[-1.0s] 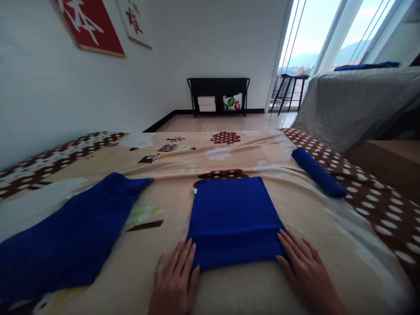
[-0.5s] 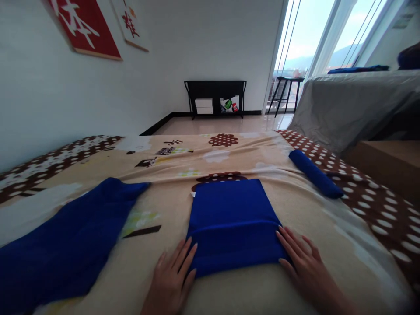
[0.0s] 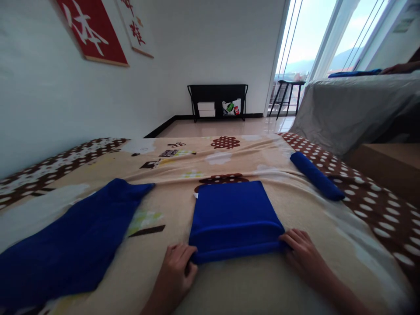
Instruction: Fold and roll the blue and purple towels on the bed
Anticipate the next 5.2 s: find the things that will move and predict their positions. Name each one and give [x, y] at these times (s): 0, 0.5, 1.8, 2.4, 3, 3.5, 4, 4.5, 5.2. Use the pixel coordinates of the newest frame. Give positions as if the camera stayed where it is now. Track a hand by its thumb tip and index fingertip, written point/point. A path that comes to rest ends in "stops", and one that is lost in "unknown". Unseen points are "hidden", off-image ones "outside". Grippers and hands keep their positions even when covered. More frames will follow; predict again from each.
blue towel with white tag: [235, 221] [234, 216] [233, 212] [235, 214] [238, 225] [235, 226] stops
left hand: [186, 258]/[198, 252] [207, 251]/[211, 234] [217, 233]/[220, 215] [205, 217]/[205, 206] [194, 251]/[204, 241] [216, 246]/[217, 228] [205, 233]/[206, 220] [202, 201]/[201, 200] [219, 211]/[224, 198]
right hand: [289, 247]/[278, 239] [271, 247]/[264, 227] [257, 227]/[252, 210] [270, 210]/[267, 200] [285, 240]/[272, 230] [260, 246]/[257, 225] [268, 223]/[262, 212] [260, 192]/[262, 194] [248, 210]/[242, 196]

